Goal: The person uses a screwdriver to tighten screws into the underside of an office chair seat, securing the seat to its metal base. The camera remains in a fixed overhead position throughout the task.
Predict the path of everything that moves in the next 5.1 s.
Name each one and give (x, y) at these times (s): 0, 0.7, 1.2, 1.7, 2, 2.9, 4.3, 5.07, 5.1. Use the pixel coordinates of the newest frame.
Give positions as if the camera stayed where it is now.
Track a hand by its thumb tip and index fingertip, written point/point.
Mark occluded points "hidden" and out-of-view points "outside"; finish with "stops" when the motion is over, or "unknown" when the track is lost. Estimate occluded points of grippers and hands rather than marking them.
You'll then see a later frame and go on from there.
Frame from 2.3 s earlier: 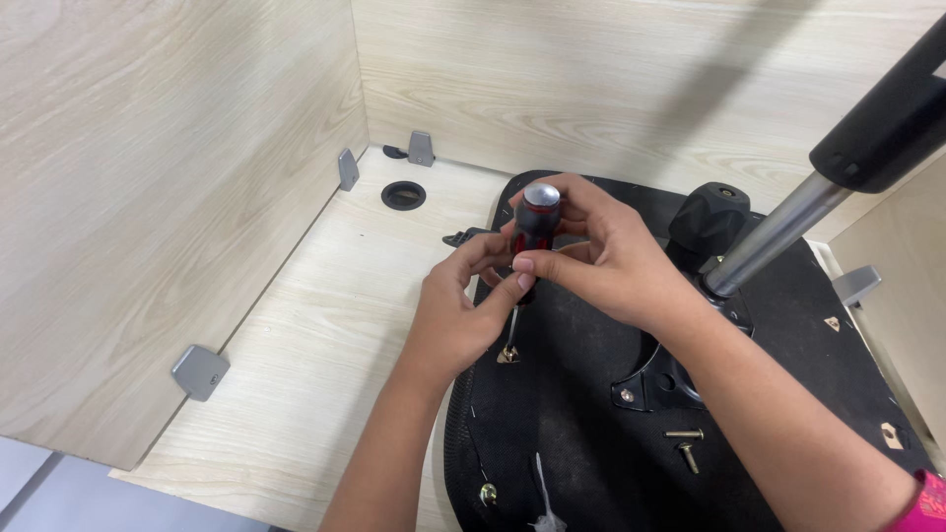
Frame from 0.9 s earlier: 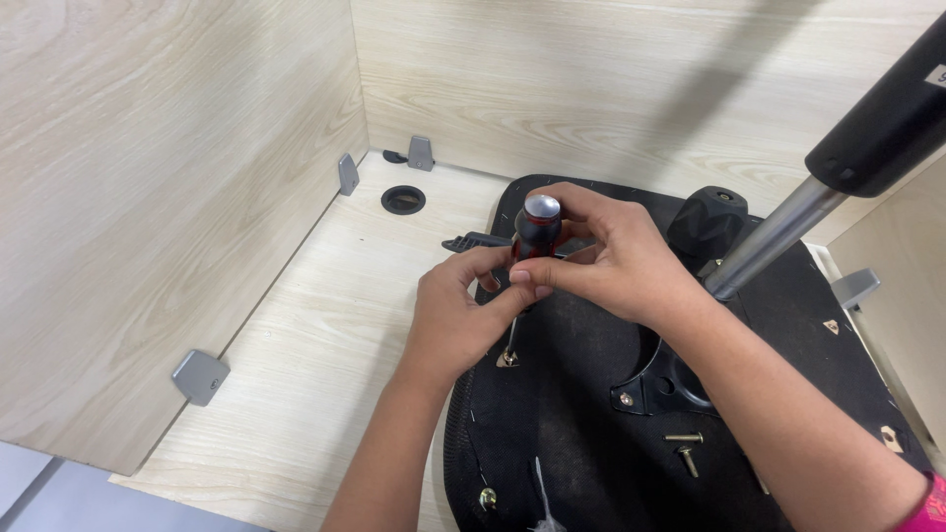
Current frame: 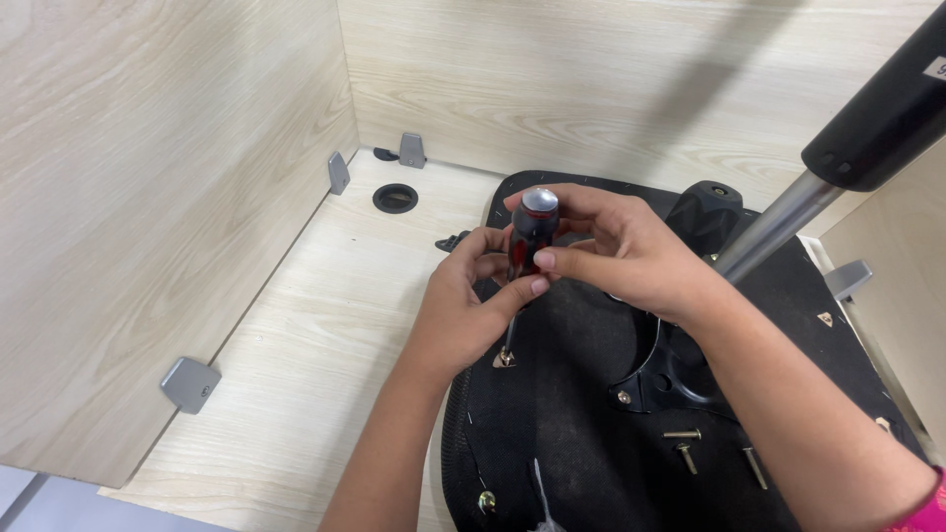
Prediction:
left hand: (552, 283)/(530, 250) (547, 284)/(521, 260) (543, 286)/(529, 255) (537, 270)/(523, 238) (553, 286)/(539, 262) (550, 284)/(533, 253) (512, 360)/(507, 351) stops
right hand: (539, 261)/(513, 207) (524, 275)/(536, 223) (524, 269)/(525, 211) (532, 256)/(507, 196) (516, 272)/(541, 222) (514, 268)/(509, 219) (522, 275)/(536, 232) (491, 265)/(535, 245) (491, 259)/(534, 249)

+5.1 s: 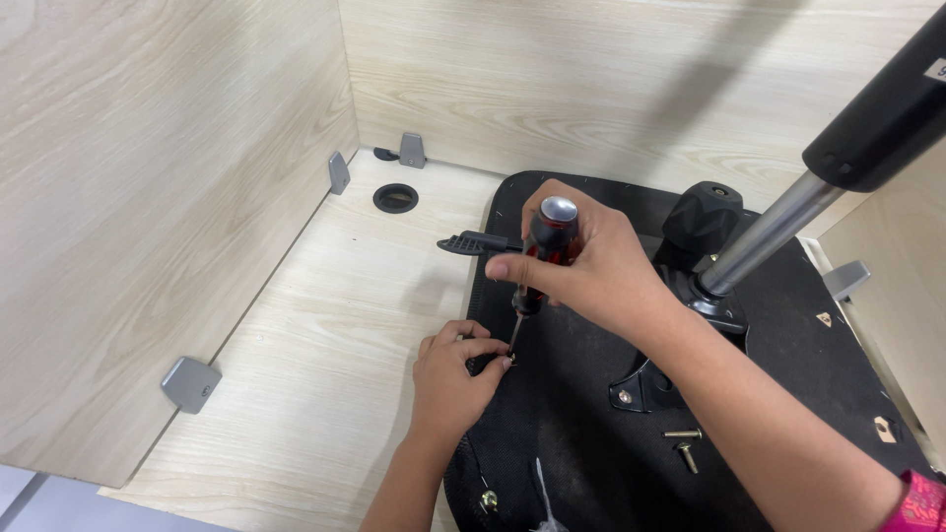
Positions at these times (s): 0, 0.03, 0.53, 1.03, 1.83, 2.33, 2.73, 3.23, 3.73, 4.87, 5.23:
red and black screwdriver: (538, 270) (539, 271) (536, 271) (536, 270) (533, 261) (522, 273) (518, 268) (528, 271) stops
left hand: (506, 362)/(504, 351) (506, 362)/(504, 351) (504, 360)/(504, 349) (541, 298)/(510, 252) (535, 282)/(526, 255) (541, 294)/(532, 279) (535, 287)/(513, 256) (542, 292)/(520, 269) (540, 287)/(524, 249) (537, 287)/(526, 262) (543, 288)/(517, 258)
right hand: (491, 268)/(535, 248) (492, 262)/(534, 252) (509, 263)/(518, 249) (499, 253)/(527, 259) (535, 240)/(512, 182) (507, 292)/(511, 240) (517, 270)/(497, 224) (503, 291)/(544, 246) (519, 276)/(518, 231) stops

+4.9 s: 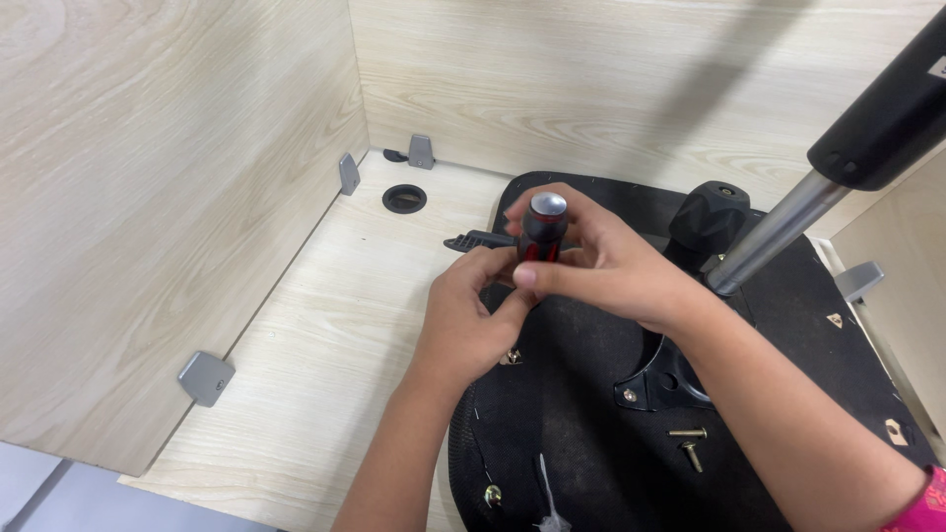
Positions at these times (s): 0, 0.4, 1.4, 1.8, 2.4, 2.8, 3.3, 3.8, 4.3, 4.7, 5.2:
red and black screwdriver: (535, 265) (531, 262) (539, 258) (544, 260) (536, 255) (549, 254) (530, 255) (532, 257) (537, 257) (540, 258) (603, 257)
brass screw: (513, 355) (513, 355) (513, 355) (512, 354) (513, 354) (510, 354) (512, 353) (510, 354) (511, 354) (509, 355) (519, 327)
left hand: (542, 285)/(532, 260) (548, 285)/(522, 256) (497, 289)/(510, 269) (486, 373)/(501, 355) (512, 363)/(506, 350) (511, 363)/(507, 350) (509, 363)/(507, 350) (505, 363)/(505, 358) (506, 360)/(508, 349) (506, 362)/(507, 348) (504, 366)/(503, 335)
right hand: (519, 273)/(515, 225) (520, 272)/(521, 228) (525, 264)/(531, 231) (507, 266)/(547, 229) (533, 260)/(522, 213) (524, 263)/(558, 211) (514, 231)/(519, 210) (519, 238)/(527, 221) (523, 240)/(532, 222) (533, 230)/(533, 212) (627, 208)/(621, 196)

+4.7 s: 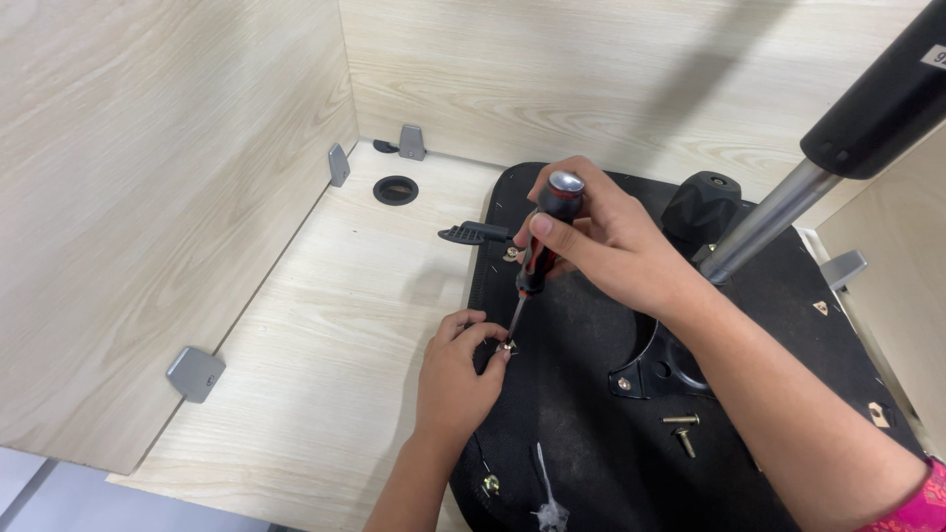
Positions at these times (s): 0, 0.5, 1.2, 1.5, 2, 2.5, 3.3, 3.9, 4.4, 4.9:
red and black screwdriver: (542, 248) (606, 247) (778, 288) (828, 302) (855, 368) (865, 367) (906, 407) (931, 388) outside outside
black office chair seat with metal base: (662, 340) (662, 340) (662, 340) (662, 340) (662, 340) (688, 324) (724, 331) (705, 365) stops
brass screw: (680, 420) (680, 420) (680, 420) (680, 420) (680, 420) (680, 420) (680, 420) (702, 421) (840, 425) outside
brass screw: (507, 346) (511, 323) stops
left hand: (505, 353)/(505, 339) (503, 357)/(501, 326) (644, 393)/(611, 329) (721, 426)/(687, 369) (717, 421)/(693, 365) (718, 419)/(698, 375) (736, 413)/(724, 378) (720, 424)/(704, 417) (831, 438)/(835, 409) outside/(922, 523)
right hand: (535, 220)/(535, 202) (631, 197)/(624, 185) (874, 238)/(837, 243) (927, 253)/(872, 273) (900, 297)/(854, 323) (909, 289)/(872, 319) outside/(901, 358) outside/(940, 344) outside outside

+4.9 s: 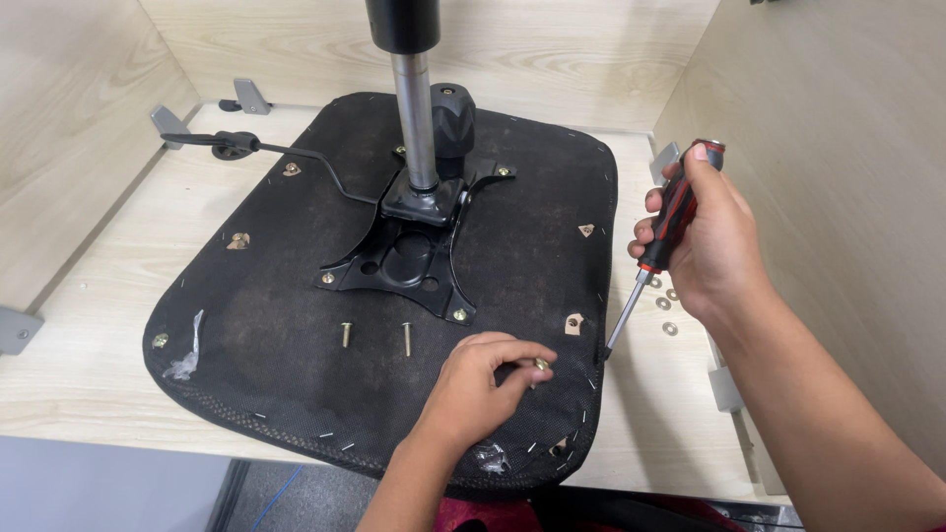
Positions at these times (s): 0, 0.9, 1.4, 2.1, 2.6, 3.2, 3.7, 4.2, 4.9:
red and black screwdriver: (662, 239) (659, 246) (656, 247) (656, 245) (654, 240) (673, 248) (659, 256) (628, 273) (607, 286)
brass screw: (540, 368) (562, 427) (552, 422) (555, 424) (555, 424) (573, 410) (572, 416) (569, 419) (564, 411)
left hand: (537, 372)/(549, 359) (559, 448)/(564, 427) (548, 446)/(559, 426) (542, 482)/(584, 401) (548, 470)/(588, 391) (578, 435)/(574, 395) (572, 442)/(569, 423) (569, 445)/(564, 424) (562, 440)/(553, 414)
right hand: (702, 148)/(671, 173) (696, 155)/(663, 184) (691, 159)/(659, 186) (691, 156)/(659, 182) (694, 155)/(659, 181) (694, 196)/(684, 179) (677, 223)/(653, 192) (642, 258)/(622, 219) (620, 280)/(609, 238)

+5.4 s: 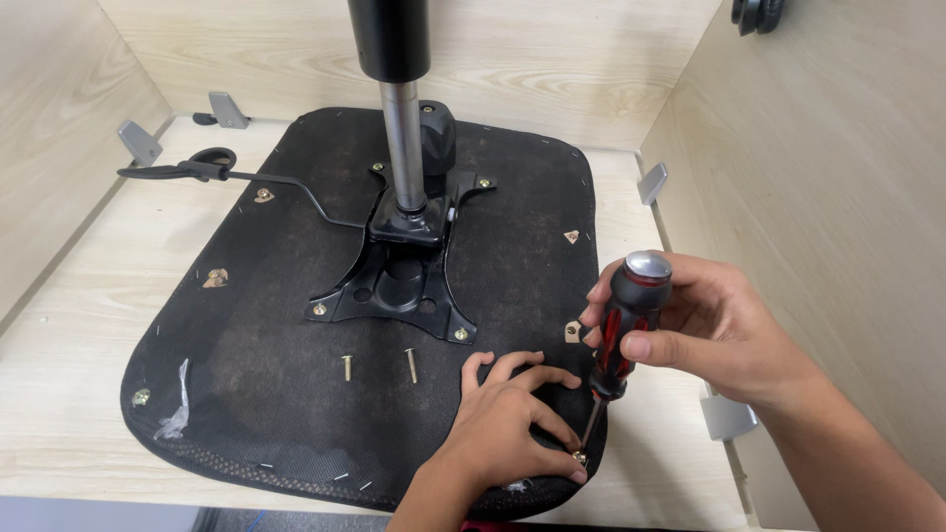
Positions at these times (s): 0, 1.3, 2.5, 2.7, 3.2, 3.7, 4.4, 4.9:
red and black screwdriver: (619, 346) (617, 390) (629, 388) (632, 382) (618, 377) (610, 366) (605, 365) (621, 369)
left hand: (579, 483)/(571, 457) (580, 489)/(571, 456) (581, 406)/(604, 368) (637, 435)/(624, 359) (621, 412)/(620, 365) (614, 393)/(619, 363) (606, 393)/(602, 361) (611, 411)/(602, 360)
right hand: (625, 348)/(608, 303) (629, 421)/(590, 347) (621, 453)/(624, 371) (610, 428)/(666, 351) (626, 385)/(602, 325) (621, 362)/(599, 295) (594, 390)/(594, 310) (603, 376)/(606, 326)

